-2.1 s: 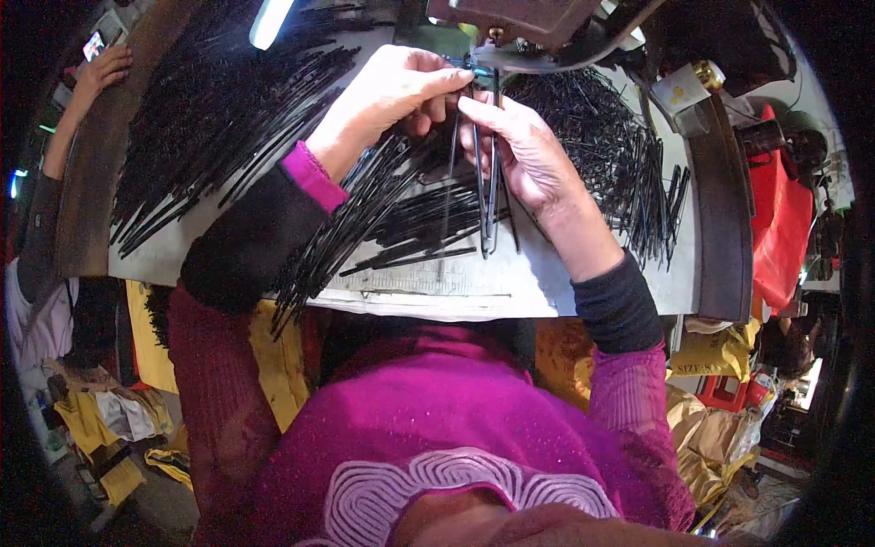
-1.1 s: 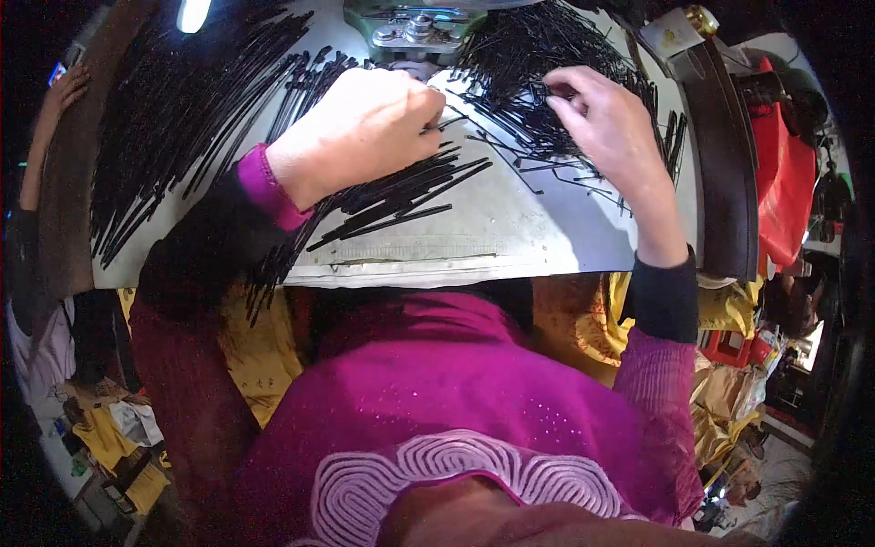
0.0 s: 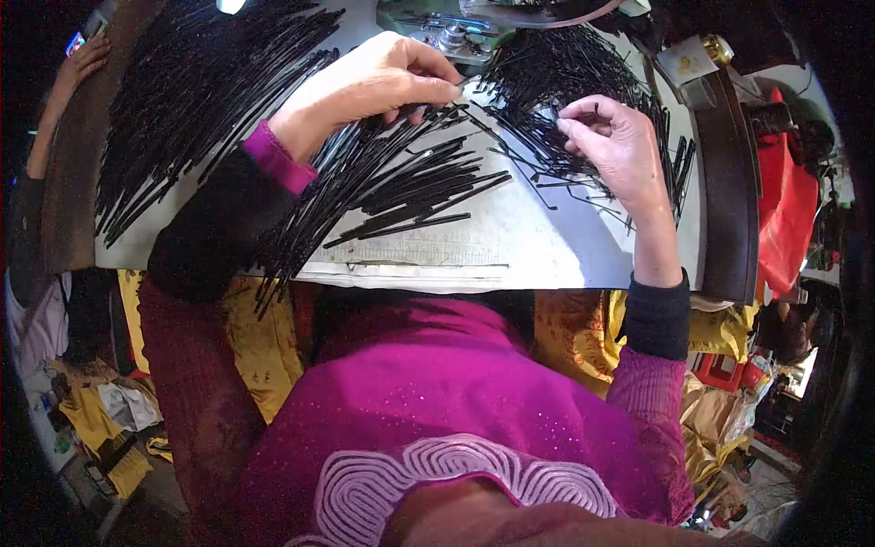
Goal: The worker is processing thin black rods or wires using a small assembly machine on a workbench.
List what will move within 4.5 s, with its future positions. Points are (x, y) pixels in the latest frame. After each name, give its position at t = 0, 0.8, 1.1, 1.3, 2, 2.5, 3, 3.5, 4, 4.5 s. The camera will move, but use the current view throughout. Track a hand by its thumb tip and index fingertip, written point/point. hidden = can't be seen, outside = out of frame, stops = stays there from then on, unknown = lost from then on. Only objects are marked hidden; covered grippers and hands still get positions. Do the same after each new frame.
black channel rod with hinged links: (481, 126) (473, 80) (473, 78) (474, 77) (470, 57) (512, 46) (497, 95) (513, 86) (520, 106) (505, 130)
thin hooked black wire: (569, 126) (494, 92) (492, 91) (494, 89) (482, 62) hidden hidden hidden hidden hidden
long black rib rod: hidden hidden hidden hidden hidden hidden (270, 120) (305, 80) (284, 147) (288, 129)
left hand: (459, 96)/(453, 92) (449, 68)/(448, 70) (448, 64)/(447, 67) (452, 61)/(450, 65) (445, 36)/(445, 51) (477, 47)/(463, 68) (327, 56)/(323, 48) (310, 69)/(302, 63) (326, 65)/(320, 59) (335, 65)/(325, 57)
right hand: (567, 124)/(565, 119) (493, 102)/(479, 89) (499, 101)/(483, 84) (500, 95)/(483, 81) (490, 67)/(476, 56) (549, 44)/(536, 38) (542, 41)/(521, 41) (538, 40)/(515, 41) (517, 45)/(495, 50) (483, 67)/(464, 80)

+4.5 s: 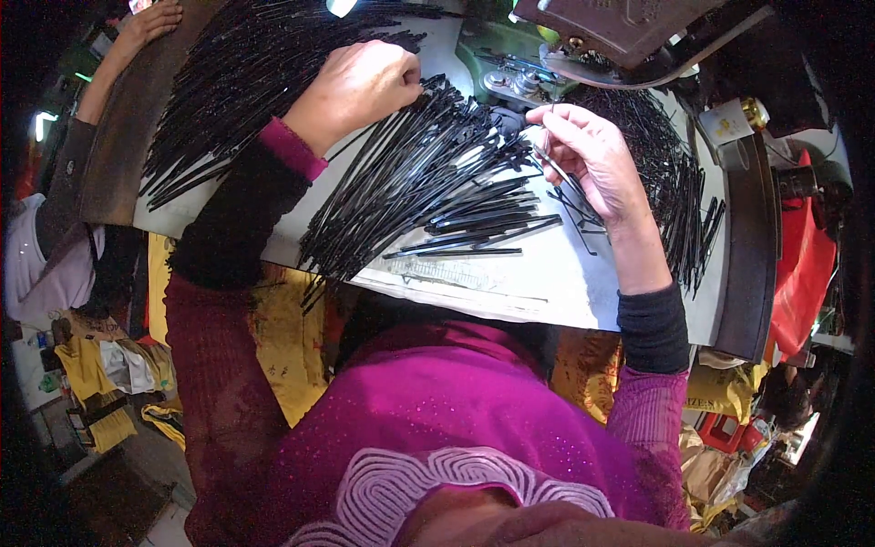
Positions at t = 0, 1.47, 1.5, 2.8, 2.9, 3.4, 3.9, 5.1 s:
black channel rod with hinged links: (563, 175) (556, 172) (556, 172) (555, 194) (554, 195) (560, 179) (554, 173) (550, 110)
long black rib rod: (358, 137) (441, 123) (441, 123) (459, 127) (462, 134) (481, 135) (498, 131) hidden
left hand: (414, 85)/(403, 75) (512, 91)/(496, 76) (512, 91)/(496, 77) (522, 94)/(514, 103) (526, 101)/(520, 110) (516, 133)/(500, 137) (527, 135)/(517, 148) (522, 118)/(511, 128)
right hand: (553, 115)/(532, 123) (532, 117)/(518, 105) (532, 118)/(519, 105) (515, 151)/(506, 157) (516, 152)/(509, 160) (535, 135)/(528, 125) (558, 120)/(538, 109) (573, 102)/(552, 93)

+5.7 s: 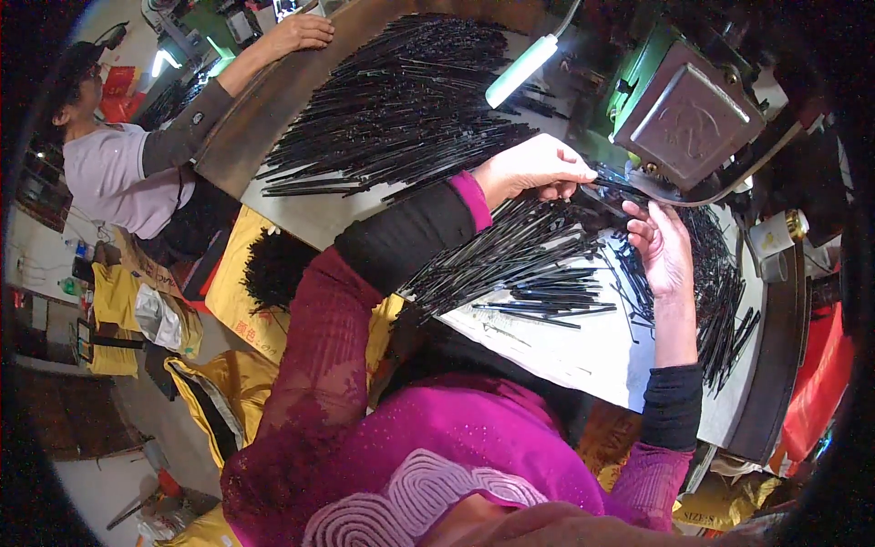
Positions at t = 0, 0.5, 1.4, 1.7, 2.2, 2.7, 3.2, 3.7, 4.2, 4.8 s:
black channel rod with hinged links: (626, 190) (627, 185) (621, 186) (622, 183) (626, 186) (619, 178) (622, 219) (613, 234) (612, 265) (611, 268)
left hand: (595, 174)/(585, 187) (600, 171)/(590, 184) (597, 169)/(582, 180) (598, 167)/(586, 177) (600, 172)/(585, 180) (598, 168)/(585, 175) (602, 201)/(591, 207) (577, 207)/(561, 191) (554, 200)/(540, 182) (540, 192)/(535, 184)
right hand: (657, 202)/(643, 192) (661, 201)/(649, 189) (657, 200)/(645, 189) (657, 199)/(644, 188) (660, 200)/(649, 189) (655, 196)/(640, 187) (652, 209)/(651, 206) (620, 245)/(620, 229) (605, 256)/(599, 239) (604, 255)/(596, 238)

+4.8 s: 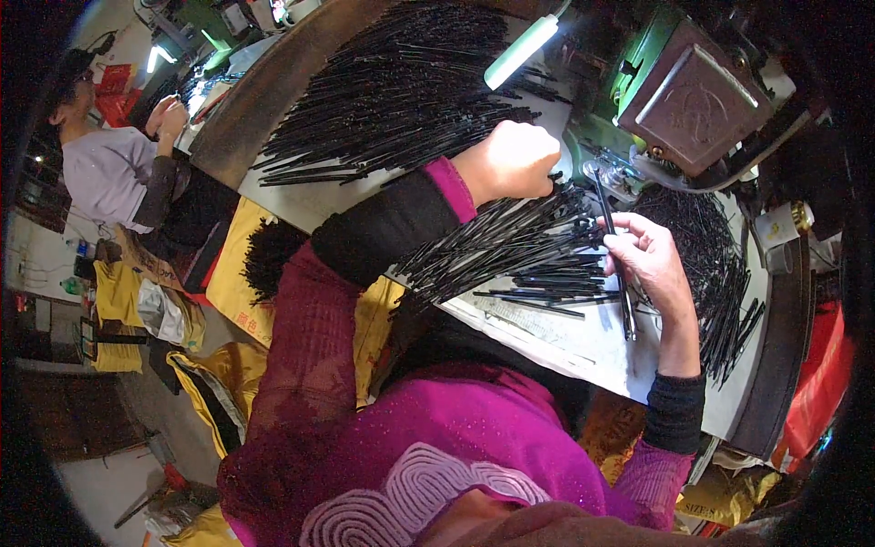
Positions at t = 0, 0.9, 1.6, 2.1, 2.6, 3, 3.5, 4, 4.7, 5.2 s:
slender black rib with end fitting: (499, 230) (513, 218) (536, 211) (544, 212) (553, 208) (552, 206) (552, 209) (558, 216) (566, 226) (567, 232)
left hand: (542, 177)/(537, 169) (573, 174)/(576, 171) (604, 171)/(604, 169) (609, 170)/(607, 167) (618, 166)/(616, 162) (617, 166)/(614, 160) (617, 167)/(616, 162) (618, 167)/(601, 171) (622, 166)/(610, 180) (620, 171)/(612, 187)
right hand: (608, 241)/(600, 224) (608, 240)/(603, 216) (605, 235)/(601, 210) (610, 230)/(603, 213) (629, 211)/(617, 207) (625, 214)/(616, 209) (625, 215)/(617, 209) (626, 212)/(617, 207) (625, 210)/(619, 210) (620, 207)/(616, 204)

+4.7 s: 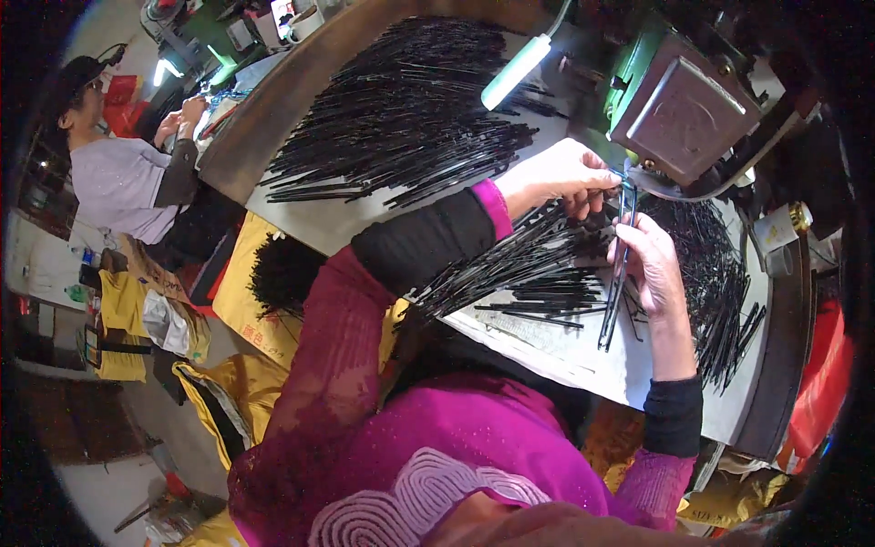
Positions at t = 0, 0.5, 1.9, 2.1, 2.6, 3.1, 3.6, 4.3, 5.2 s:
black channel rod with hinged links: (619, 263) (614, 261) (601, 259) (599, 259) (601, 262) (611, 266) (619, 268) (623, 273) hidden
left hand: (619, 180)/(607, 194) (617, 185)/(610, 201) (617, 183)/(601, 197) (618, 186)/(602, 197) (619, 188)/(604, 200) (616, 185)/(601, 196) (616, 183)/(606, 193) (616, 184)/(604, 196) (600, 258)/(588, 242)
right hand: (623, 224)/(617, 224) (618, 221)/(614, 218) (615, 209)/(608, 212) (615, 209)/(609, 211) (614, 211)/(608, 213) (618, 211)/(608, 210) (621, 208)/(612, 207) (626, 208)/(614, 206) (713, 296)/(719, 285)

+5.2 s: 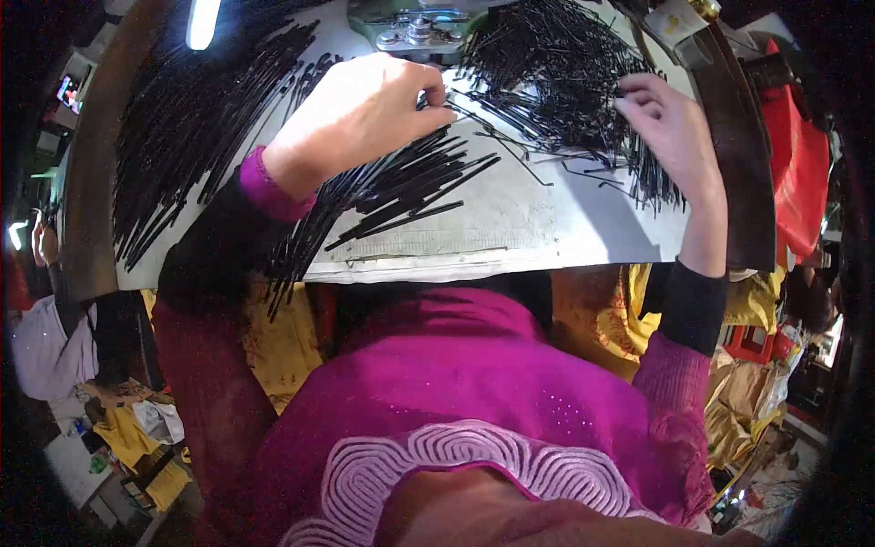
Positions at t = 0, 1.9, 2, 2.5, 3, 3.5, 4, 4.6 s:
short black channel rod: hidden hidden hidden (446, 131) (441, 98) (450, 94) (443, 87) (427, 46)
thin hooked black wire: hidden hidden hidden (526, 92) (500, 68) (466, 78) (446, 72) (442, 37)
left hand: (445, 114)/(425, 103) (403, 152)/(391, 143) (405, 150)/(395, 140) (412, 152)/(393, 144) (415, 119)/(409, 112) (420, 93)/(415, 87) (411, 75)/(410, 76) (408, 39)/(409, 43)
right hand: (625, 102)/(628, 88) (529, 102)/(534, 101) (528, 97)/(533, 97) (526, 87)/(529, 83) (499, 80)/(500, 63) (479, 81)/(469, 75) (453, 77)/(447, 80) (455, 43)/(440, 44)

